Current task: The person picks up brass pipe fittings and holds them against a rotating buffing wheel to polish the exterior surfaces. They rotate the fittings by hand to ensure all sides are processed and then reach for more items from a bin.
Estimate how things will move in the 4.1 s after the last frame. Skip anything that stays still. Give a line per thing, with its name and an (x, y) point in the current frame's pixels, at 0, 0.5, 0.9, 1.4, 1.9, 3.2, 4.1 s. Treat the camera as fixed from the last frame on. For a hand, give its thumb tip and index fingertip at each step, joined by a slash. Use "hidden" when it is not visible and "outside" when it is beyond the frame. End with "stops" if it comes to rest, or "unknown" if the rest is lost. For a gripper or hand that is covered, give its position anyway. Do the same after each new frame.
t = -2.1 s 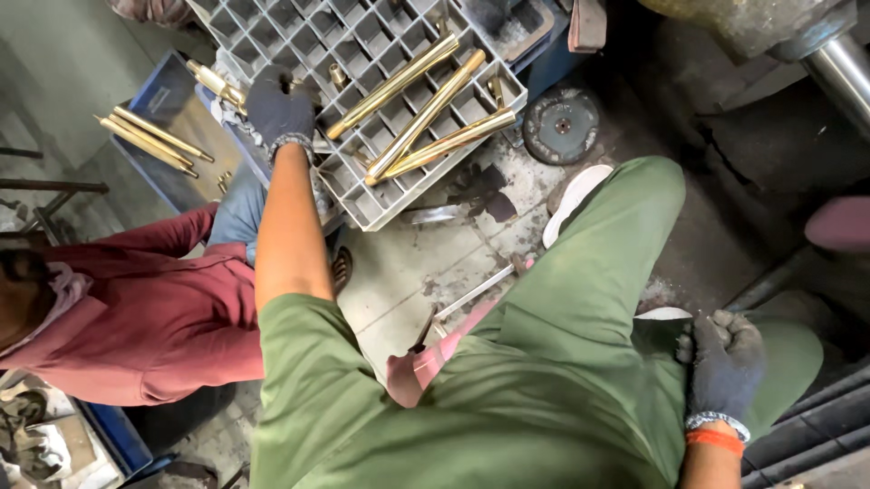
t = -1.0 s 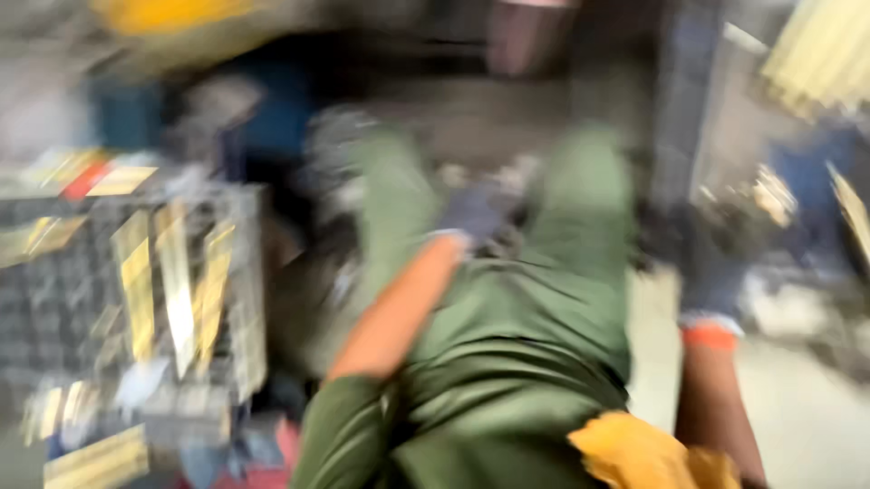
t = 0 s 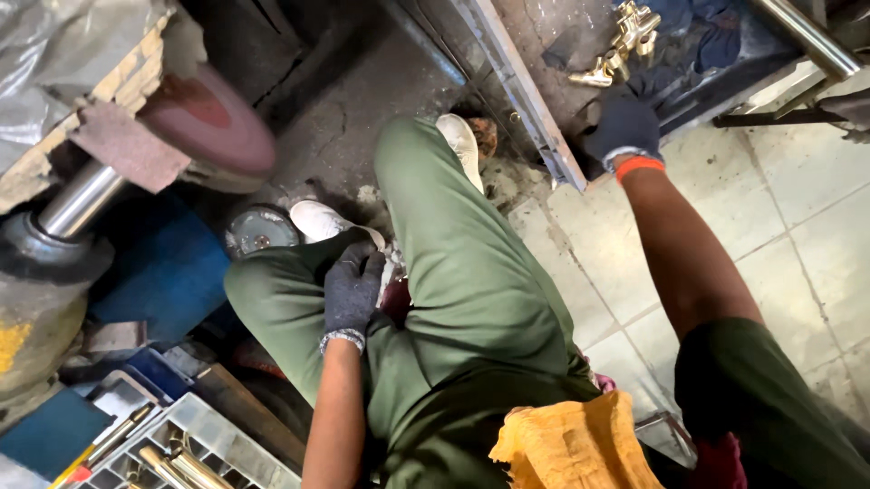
brass T-shaped pipe fitting: hidden hidden hidden hidden hidden (417, 259) (388, 291)
reddish-brown polishing compound block: (500, 141) (446, 145) (337, 137) hidden hidden hidden hidden
left hand: (379, 254)/(373, 247) (398, 233)/(391, 228) (398, 219)/(395, 218) (369, 251)/(368, 247) (380, 258)/(377, 253) (389, 296)/(391, 256) (337, 311)/(362, 284)
right hand: (583, 126)/(598, 102) (445, 192)/(438, 148) (315, 160)/(338, 145) (559, 80)/(572, 69) (570, 132)/(583, 117) (445, 276)/(455, 235) (411, 293)/(393, 266)

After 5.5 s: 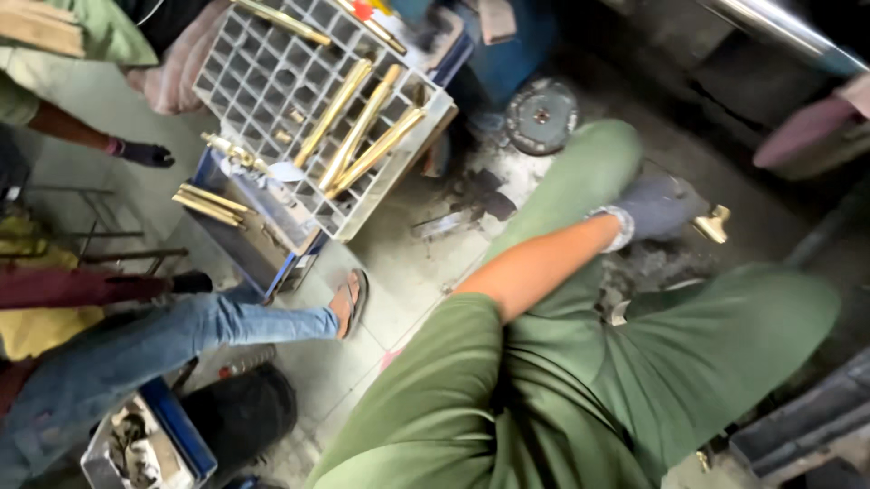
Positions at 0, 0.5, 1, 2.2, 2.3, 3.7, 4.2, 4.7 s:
brass T-shaped pipe fitting: (712, 224) (700, 193) (715, 152) (750, 278) (749, 286) (764, 138) (761, 135) (770, 137)
reddish-brown polishing compound block: hidden outside (748, 169) hidden hidden hidden hidden outside
left hand: (703, 210)/(692, 218) (687, 181)/(681, 192) (690, 154)/(692, 160) (711, 252)/(728, 253) (709, 261)/(727, 262) (729, 108)/(737, 130) (719, 114)/(734, 121) (722, 120)/(741, 120)
right hand: (803, 364)/(847, 360) outside (696, 168)/(712, 167) (869, 396)/outside (831, 366)/outside (756, 132)/(784, 121) (756, 137)/(793, 130) (771, 137)/(806, 125)

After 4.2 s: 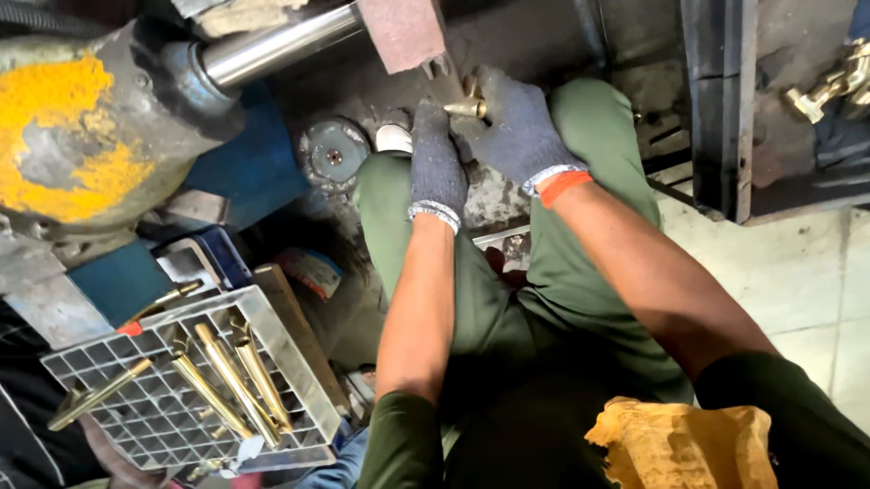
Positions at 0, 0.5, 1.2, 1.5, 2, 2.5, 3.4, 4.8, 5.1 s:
brass T-shaped pipe fitting: (469, 105) (477, 99) (470, 99) (486, 122) (472, 298) (430, 194) (444, 100) hidden (436, 159)
left hand: (436, 109)/(451, 103) (446, 106)/(457, 96) (444, 115)/(451, 119) (449, 116)/(464, 135) (454, 334)/(441, 288) (419, 228)/(415, 196) (441, 117)/(445, 112) (443, 111)/(443, 114) (431, 181)/(436, 168)
right hand: (457, 121)/(475, 94) (464, 113)/(477, 86) (460, 113)/(477, 94) (479, 147)/(492, 136) (473, 313)/(468, 253) (457, 204)/(440, 184) (474, 111)/(451, 105) (445, 132)/(444, 126) (450, 170)/(443, 157)

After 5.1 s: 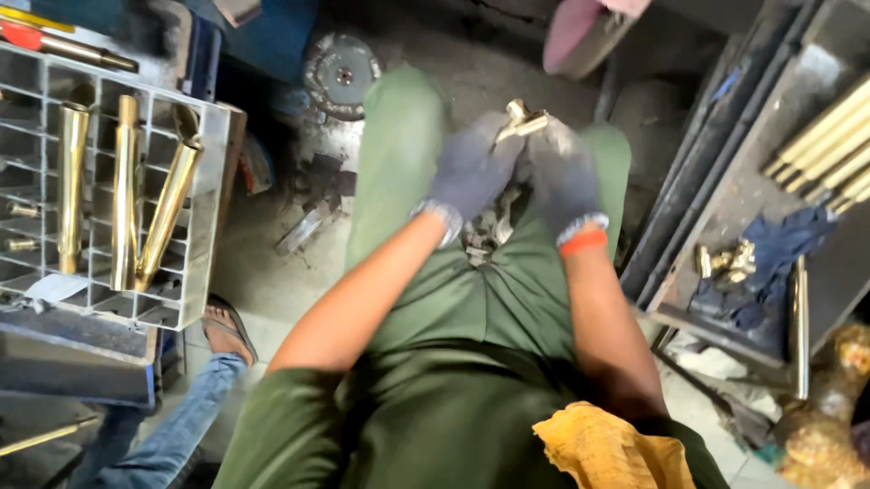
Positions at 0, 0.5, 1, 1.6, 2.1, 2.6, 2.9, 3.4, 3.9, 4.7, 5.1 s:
brass T-shaped pipe fitting: (522, 122) (543, 216) (554, 226) (562, 228) (553, 217) (556, 70) (548, 74) (543, 80) (537, 115) (556, 225) (565, 229)
left hand: (513, 139)/(511, 131) (532, 263)/(514, 210) (550, 289)/(531, 234) (556, 288)/(540, 243) (549, 264)/(531, 220) (551, 82)/(544, 68) (547, 79)/(530, 78) (549, 87)/(533, 87) (531, 132)/(528, 127) (544, 277)/(529, 224) (552, 285)/(542, 232)
right hand: (531, 138)/(524, 125) (551, 218)/(554, 188) (551, 231)/(553, 212) (556, 241)/(570, 205) (542, 225)/(541, 206) (558, 85)/(543, 79) (548, 82)/(543, 87) (551, 89)/(538, 89) (552, 129)/(535, 125) (552, 231)/(569, 194) (563, 231)/(576, 202)

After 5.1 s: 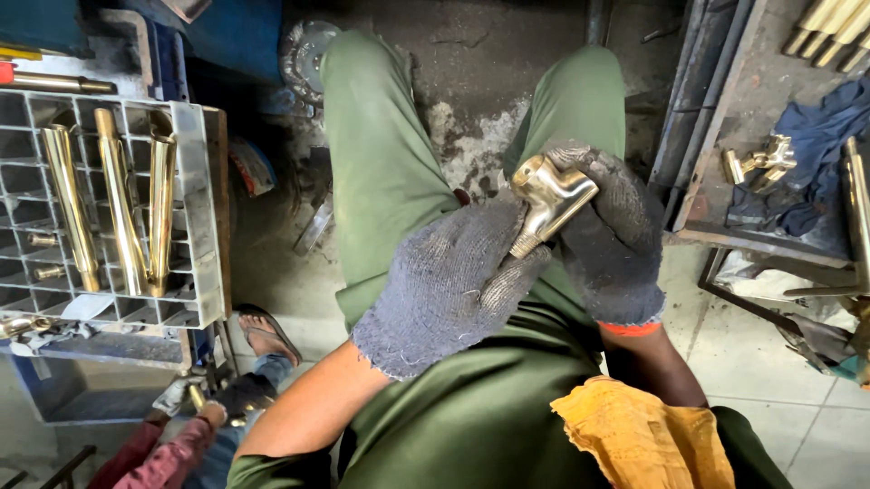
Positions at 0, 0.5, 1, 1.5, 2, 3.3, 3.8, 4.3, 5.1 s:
brass T-shaped pipe fitting: (551, 201) (565, 203) (552, 13) (548, 17) (551, 17) (573, 213) (580, 216) (573, 204) (587, 217)
left hand: (542, 266)/(520, 210) (526, 229)/(533, 174) (513, 2)/(521, 28) (507, 3)/(520, 13) outside/(521, 32) (544, 160)/(566, 156) (547, 159)/(560, 175) (518, 200)/(537, 173) (522, 225)/(542, 209)
right hand: (552, 202)/(562, 167) (570, 230)/(598, 149) (554, 41)/(577, 3) (542, 22)/(559, 17) (538, 15)/(553, 17) (541, 252)/(604, 205) (561, 243)/(601, 212) (557, 235)/(613, 170) (543, 234)/(590, 164)

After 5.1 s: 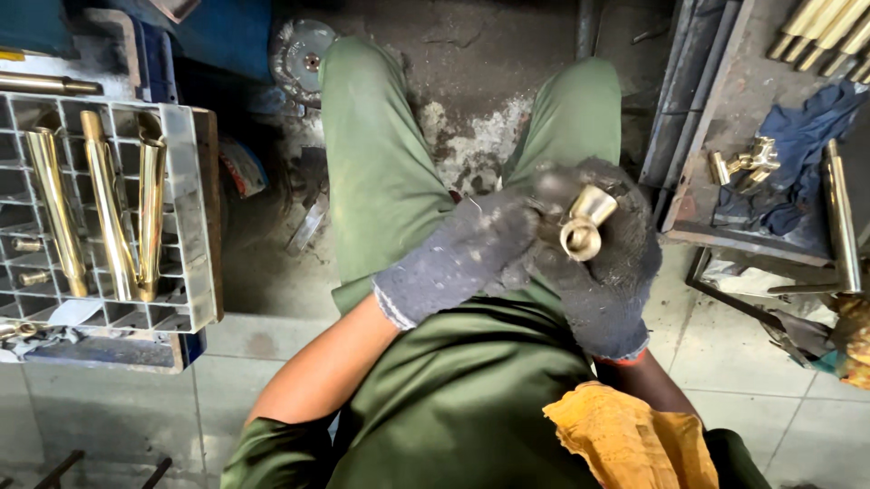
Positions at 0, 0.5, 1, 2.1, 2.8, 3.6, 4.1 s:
brass T-shaped pipe fitting: (585, 225) (562, 163) (566, 19) (535, 182) (541, 7) (530, 8) (540, 5)
left hand: (521, 233)/(541, 216) (530, 169)/(555, 140) (531, 25)/(542, 55) (518, 209)/(522, 128) (538, 21)/(520, 11) (507, 28)/outside outside/(505, 4)
right hand: (542, 242)/(588, 174) (544, 186)/(586, 127) (553, 33)/(563, 18) (550, 205)/(583, 94) (569, 11)/(547, 16) outside outside

